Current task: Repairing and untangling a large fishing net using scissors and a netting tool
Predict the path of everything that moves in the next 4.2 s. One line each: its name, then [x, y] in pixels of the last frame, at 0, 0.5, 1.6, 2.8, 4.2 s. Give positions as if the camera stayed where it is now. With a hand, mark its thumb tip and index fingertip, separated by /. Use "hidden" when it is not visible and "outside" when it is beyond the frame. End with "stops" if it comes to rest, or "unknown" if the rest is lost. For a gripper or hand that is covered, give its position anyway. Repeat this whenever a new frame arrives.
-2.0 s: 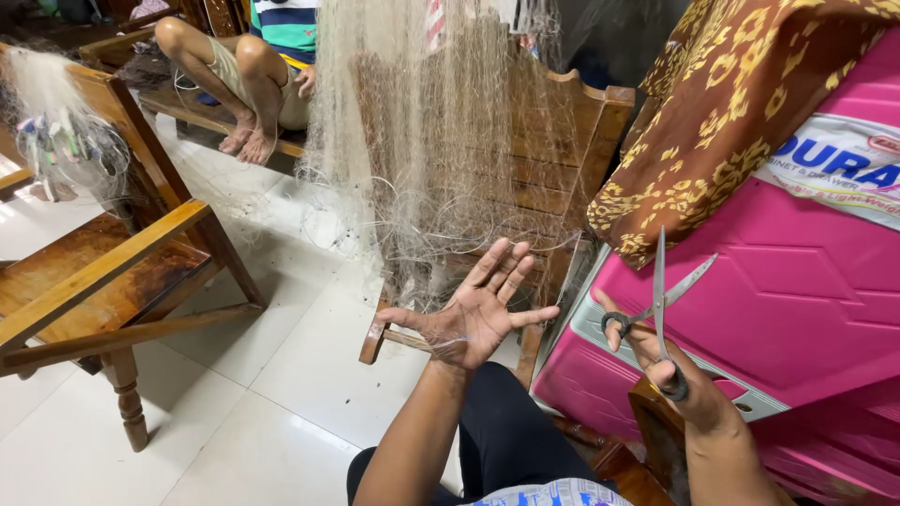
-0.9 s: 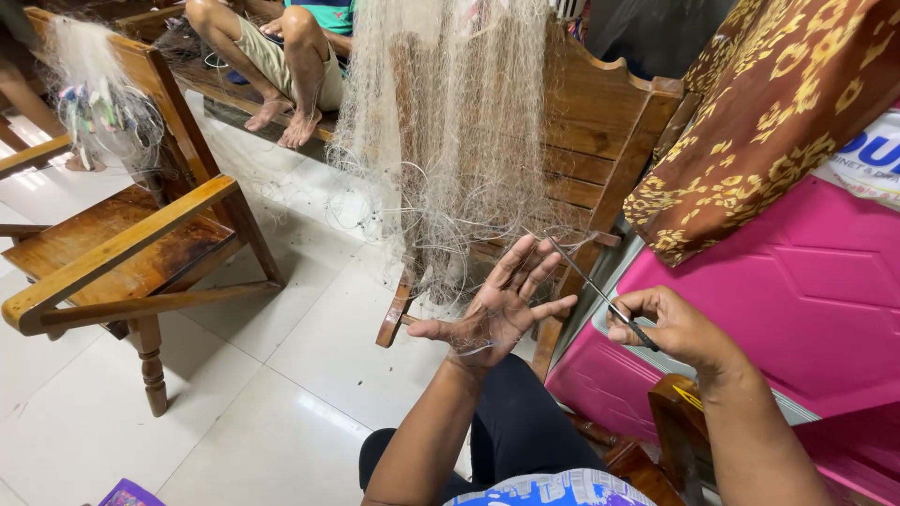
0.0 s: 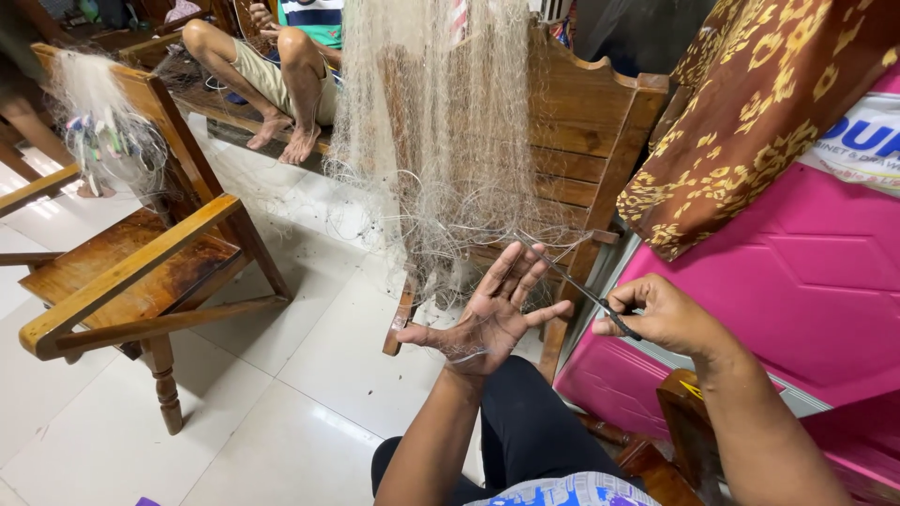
black-handled scissors: [593, 299] [588, 301] [660, 275] [662, 268] [570, 356]
white nylon fishing net: [443, 148] [446, 146] [464, 156] [467, 166] [442, 164]
left hand: [453, 325]/[516, 235] [433, 331]/[512, 237] [491, 262]/[510, 255] [445, 273]/[561, 266] [396, 318]/[497, 280]
right hand: [593, 329]/[619, 334] [592, 336]/[619, 337] [633, 332]/[613, 310] [641, 321]/[617, 306] [594, 407]/[589, 418]

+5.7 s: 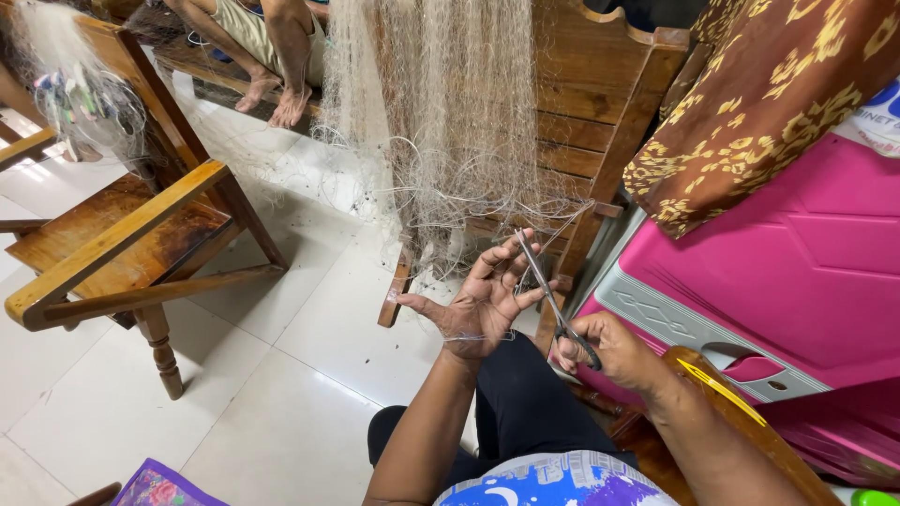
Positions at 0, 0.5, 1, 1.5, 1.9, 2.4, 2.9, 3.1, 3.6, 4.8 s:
black-handled scissors: [554, 306] [553, 302] [551, 302] [555, 299] [556, 295] [563, 290] [583, 292] [597, 296] [619, 301] [602, 297]
white nylon fishing net: [439, 129] [437, 131] [435, 132] [434, 135] [437, 135] [443, 147] [443, 150] [443, 152] [436, 150] [446, 142]
left hand: [393, 303]/[506, 252] [393, 306]/[503, 256] [401, 311]/[502, 255] [395, 314]/[505, 255] [395, 309]/[503, 259] [445, 288]/[502, 247] [422, 317]/[505, 247] [454, 330]/[505, 246] [400, 318]/[482, 237] [433, 299]/[428, 260]
right hand: [552, 348]/[566, 368] [555, 343]/[570, 367] [557, 344]/[576, 366] [560, 340]/[569, 361] [568, 332]/[568, 356] [574, 329]/[584, 351] [592, 335]/[610, 347] [602, 346]/[611, 355] [611, 343]/[640, 330] [584, 345]/[586, 324]

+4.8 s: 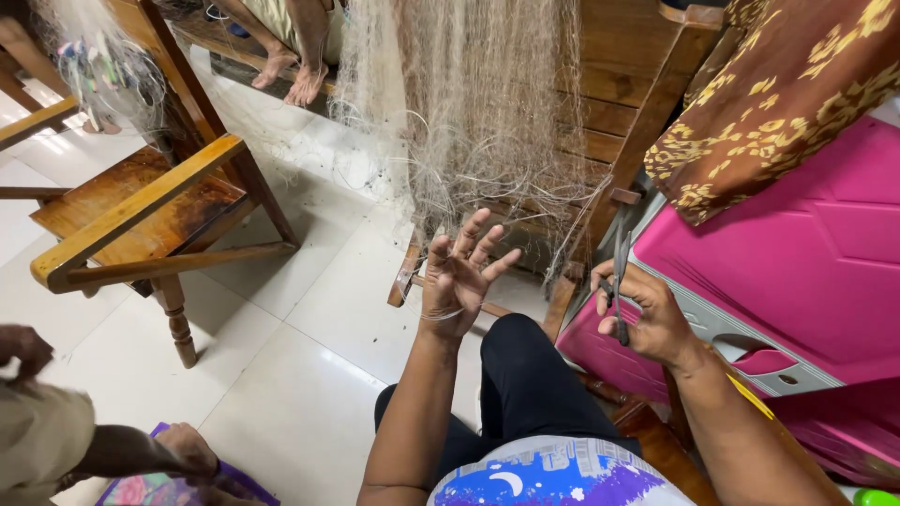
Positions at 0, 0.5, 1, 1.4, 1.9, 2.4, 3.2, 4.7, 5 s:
black-handled scissors: [617, 285] [586, 311] [534, 350] [493, 362] [524, 342] [576, 248] [578, 249] [573, 240] [572, 244]
white nylon fishing net: [468, 119] [458, 128] [453, 123] [450, 116] [442, 121] [447, 127] stops
left hand: [447, 279]/[444, 240] [399, 318]/[430, 236] [367, 295]/[471, 287] [361, 285]/[424, 282] [338, 291]/[419, 287] [340, 299]/[430, 276] [342, 318]/[421, 290] [349, 326]/[433, 297] [349, 332]/[434, 298]
right hand: [597, 333]/[599, 312] [566, 353]/[580, 325] [531, 381]/[553, 338] [491, 389]/[516, 344] [535, 369]/[556, 331] [627, 285]/[655, 248] [608, 277]/[642, 243] [615, 264]/[654, 234] [620, 270]/[650, 236]

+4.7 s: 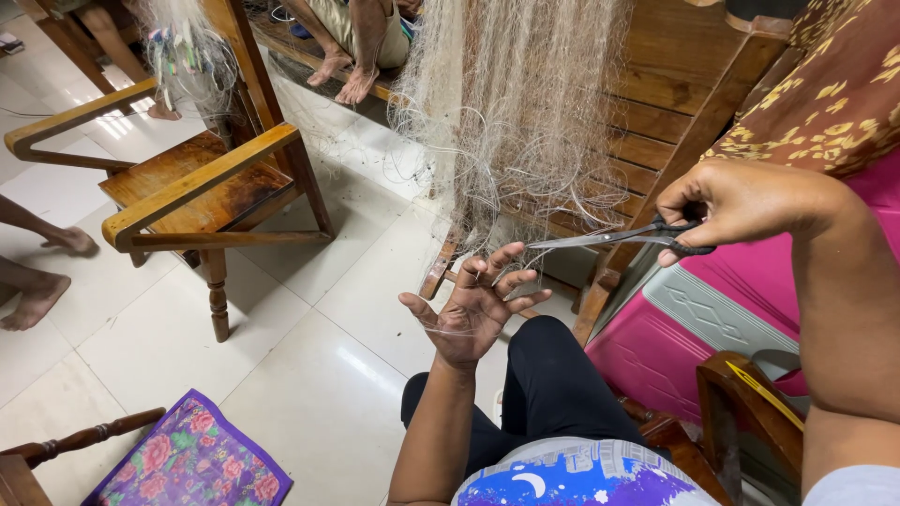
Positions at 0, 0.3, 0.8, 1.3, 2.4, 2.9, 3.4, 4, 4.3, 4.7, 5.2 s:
black-handled scissors: [622, 236] [620, 240] [621, 240] [619, 241] [634, 236] [635, 239] [626, 250] [618, 247] [619, 248] [606, 254] [609, 254]
left hand: [403, 295]/[486, 274] [404, 299]/[487, 274] [406, 303]/[494, 276] [408, 305]/[496, 276] [403, 296]/[485, 269] [401, 299]/[482, 266] [398, 296]/[481, 271] [404, 297]/[484, 259] [397, 296]/[474, 254] [398, 299]/[477, 258] [407, 305]/[495, 265]
right hand: [662, 262]/[705, 234] [667, 268]/[700, 236] [667, 266]/[702, 234] [665, 261]/[701, 231] [679, 263]/[723, 238] [679, 267]/[722, 240] [669, 276]/[702, 256] [653, 279]/[689, 259] stops

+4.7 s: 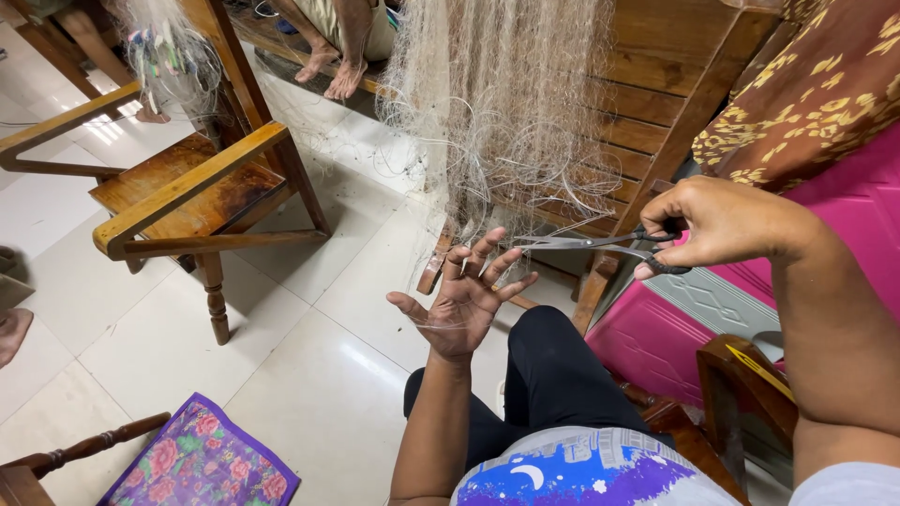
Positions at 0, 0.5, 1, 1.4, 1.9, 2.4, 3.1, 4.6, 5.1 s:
black-handled scissors: [598, 243] [601, 243] [606, 242] [614, 241] [621, 256] [612, 260] [607, 262] [578, 228] [605, 298]
left hand: [389, 297]/[466, 253] [397, 303]/[484, 259] [404, 304]/[489, 262] [406, 306]/[491, 263] stops
right hand: [644, 270]/[683, 243] [647, 266]/[686, 243] [646, 265]/[687, 245] [654, 267]/[695, 245] [661, 285]/[697, 253] [648, 286]/[688, 253] [644, 286]/[680, 264] [593, 281]/[585, 284] [623, 333]/[659, 318]

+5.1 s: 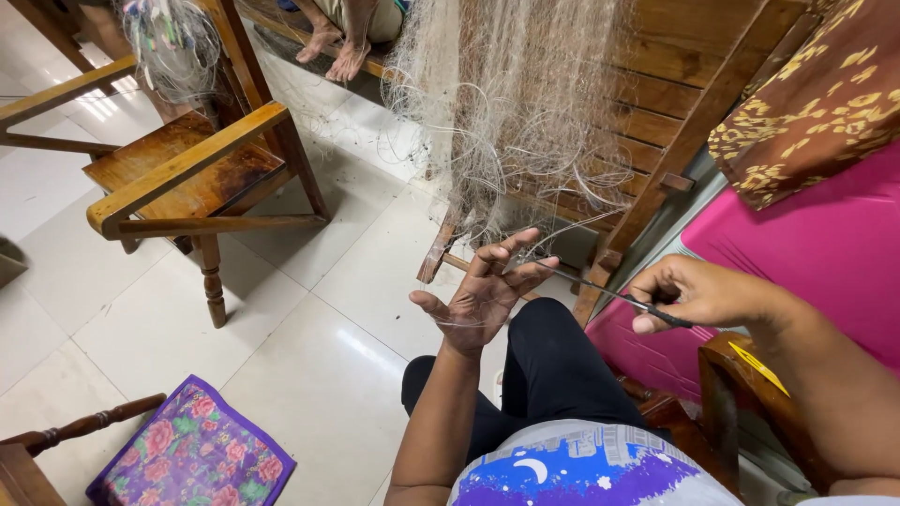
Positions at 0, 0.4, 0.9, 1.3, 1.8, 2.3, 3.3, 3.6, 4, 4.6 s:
black-handled scissors: [613, 294] [612, 279] [607, 273] [605, 273] [614, 272] [620, 283] [609, 277] [606, 275] [608, 275] [603, 270]
white nylon fishing net: [509, 110] [512, 107] [514, 105] [517, 103] [517, 104] [522, 104] [519, 105] [518, 103] [520, 101] [533, 99]
left hand: [415, 296]/[507, 258] [416, 299]/[511, 262] [418, 299]/[512, 267] [421, 299]/[515, 270] [422, 300]/[517, 269] [434, 305]/[526, 269] [441, 310]/[533, 274] [443, 311]/[536, 273] [444, 310]/[538, 275] [417, 307]/[514, 264]
right hand: [631, 330]/[668, 316] [637, 309]/[673, 300] [635, 304]/[674, 287] [631, 302]/[672, 286] [639, 301]/[681, 283] [655, 319]/[678, 309] [631, 309]/[666, 297] [628, 307]/[663, 297] [630, 305]/[669, 295] [635, 305]/[664, 301]

